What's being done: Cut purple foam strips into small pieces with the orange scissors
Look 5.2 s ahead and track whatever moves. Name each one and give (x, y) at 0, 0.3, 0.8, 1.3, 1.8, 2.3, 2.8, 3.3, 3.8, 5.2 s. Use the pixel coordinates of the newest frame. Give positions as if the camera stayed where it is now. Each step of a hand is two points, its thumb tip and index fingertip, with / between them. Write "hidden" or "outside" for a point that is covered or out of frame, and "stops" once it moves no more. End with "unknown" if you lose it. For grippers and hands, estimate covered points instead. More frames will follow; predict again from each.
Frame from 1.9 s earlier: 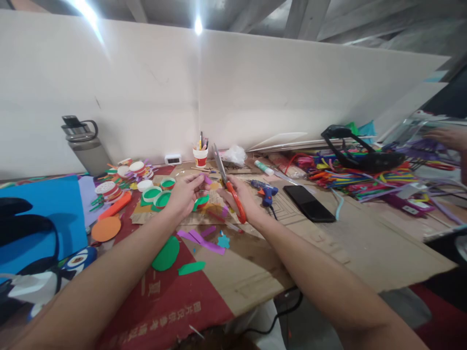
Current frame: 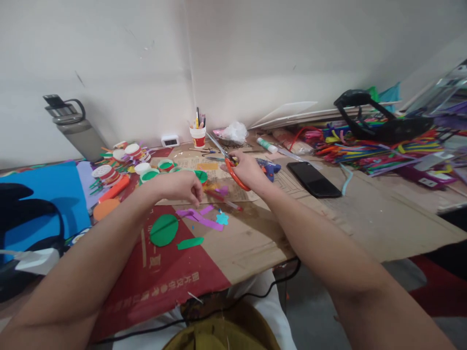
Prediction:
orange-handled scissors: (229, 161) (228, 163) (227, 162) (218, 162) (216, 165) (216, 166) (219, 160) (217, 164) stops
small purple foam piece: (195, 215) (194, 200) (193, 175) (192, 148) (195, 147) (192, 146) (201, 149) (202, 151) (195, 144) (198, 145)
left hand: (196, 205)/(199, 203) (189, 215)/(195, 212) (193, 215)/(198, 210) (201, 151)/(199, 156) (201, 147)/(200, 151) (199, 146)/(198, 152) (199, 147)/(196, 148) (205, 151)/(201, 153) (198, 147)/(193, 149) (196, 148)/(190, 145)
right hand: (221, 166)/(226, 157) (220, 167)/(225, 158) (220, 167)/(224, 160) (207, 166)/(207, 158) (205, 168)/(207, 168) (205, 168)/(209, 170) (206, 163)/(207, 160) (206, 165)/(203, 160) (203, 169)/(204, 164) (206, 166)/(205, 162)

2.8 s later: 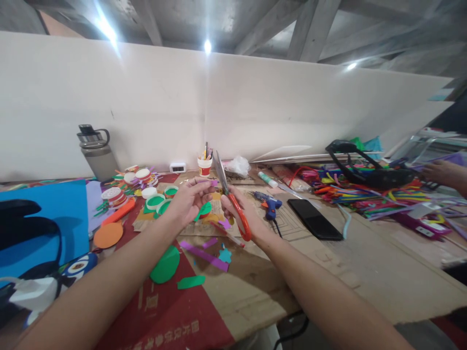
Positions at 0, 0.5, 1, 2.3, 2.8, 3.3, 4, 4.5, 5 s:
orange-handled scissors: (230, 195) (227, 198) (226, 200) (228, 199) (228, 198) (223, 204) (223, 206) (224, 206) hidden
right hand: (219, 197)/(218, 194) (218, 199)/(214, 193) (215, 203)/(214, 197) (218, 200)/(216, 195) (219, 199)/(215, 192) (212, 207)/(211, 195) stops

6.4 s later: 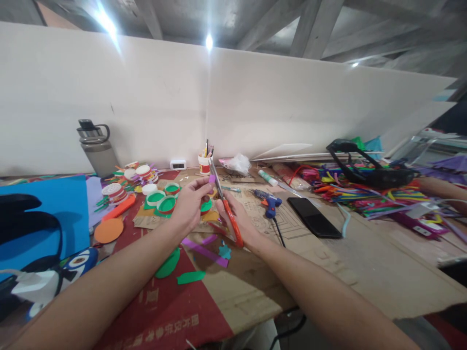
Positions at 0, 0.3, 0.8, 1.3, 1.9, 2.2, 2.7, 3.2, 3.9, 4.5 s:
small purple foam piece: (212, 179) (211, 179) (211, 178) (210, 177) (209, 177) (208, 176) (204, 176) (196, 173) (198, 174) (208, 179)
left hand: (216, 183)/(213, 179) (215, 181)/(212, 178) (215, 181)/(211, 177) (213, 179)/(206, 177) (209, 178)/(201, 176) (208, 176)/(199, 174) (204, 172)/(196, 172) (202, 171)/(193, 171) (202, 171)/(196, 171) (207, 177)/(203, 179)
right hand: (214, 202)/(212, 197) (214, 202)/(211, 196) (214, 202)/(212, 197) (214, 203)/(213, 202) (214, 203)/(218, 208) (214, 203)/(217, 208) (213, 204)/(215, 208) (208, 207)/(213, 210) (210, 206)/(213, 210) (215, 200)/(213, 202)

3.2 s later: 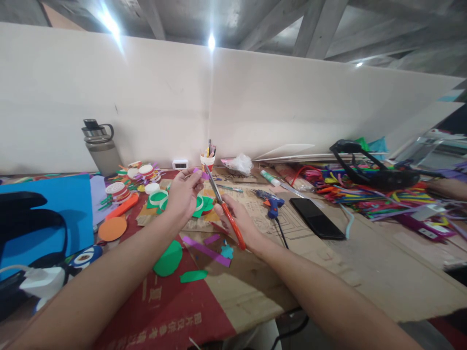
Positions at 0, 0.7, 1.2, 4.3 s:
small purple foam piece: (199, 172) (201, 174) (211, 178) (209, 179)
left hand: (205, 170)/(196, 170) (205, 170)/(199, 171) (210, 177)/(206, 178) (208, 175)/(204, 178)
right hand: (211, 206)/(215, 209) (212, 205)/(215, 210) (218, 200)/(215, 201) (216, 202)/(216, 204)

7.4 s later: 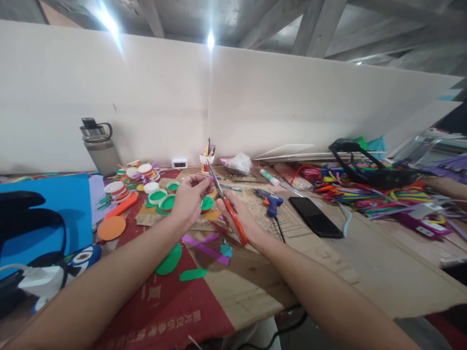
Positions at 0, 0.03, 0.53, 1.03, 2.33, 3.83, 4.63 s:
orange-handled scissors: (225, 199) (225, 199) (225, 198) (230, 195) (247, 189) (253, 185) (247, 193)
small purple foam piece: (211, 182) (211, 182) (210, 179) (212, 179) (225, 192) (222, 190) (210, 195)
left hand: (214, 178)/(205, 180) (214, 178)/(205, 180) (213, 177)/(203, 179) (214, 179)/(206, 176) (230, 194)/(223, 190) (227, 193)/(220, 191) (215, 195)/(209, 199)
right hand: (216, 202)/(216, 204) (216, 202)/(216, 204) (216, 201)/(217, 205) (221, 194)/(219, 198) (228, 194)/(232, 180) (231, 184)/(237, 183) (229, 186)/(233, 182)

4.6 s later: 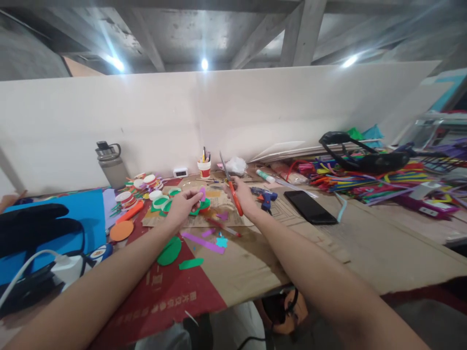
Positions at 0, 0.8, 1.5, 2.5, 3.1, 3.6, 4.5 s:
orange-handled scissors: (231, 187) (232, 190) (229, 207) (220, 208) (220, 208) (220, 208) (227, 206)
small purple foam piece: (203, 193) (209, 189) (220, 203) (220, 203) (213, 197) (218, 197) (198, 181)
short purple foam strip: (207, 233) (207, 233) (207, 233) hidden (219, 198) (221, 196) (199, 180)
left hand: (206, 193)/(203, 197) (211, 191)/(208, 191) (220, 205)/(219, 204) (217, 204)/(219, 204) (211, 195)/(216, 196) (218, 199)/(218, 197) (202, 183)/(199, 182)
right hand: (221, 185)/(225, 182) (230, 193)/(232, 187) (231, 208)/(231, 202) (215, 233)/(214, 235) (222, 194)/(221, 198) (218, 191)/(219, 192) (235, 211)/(235, 201)

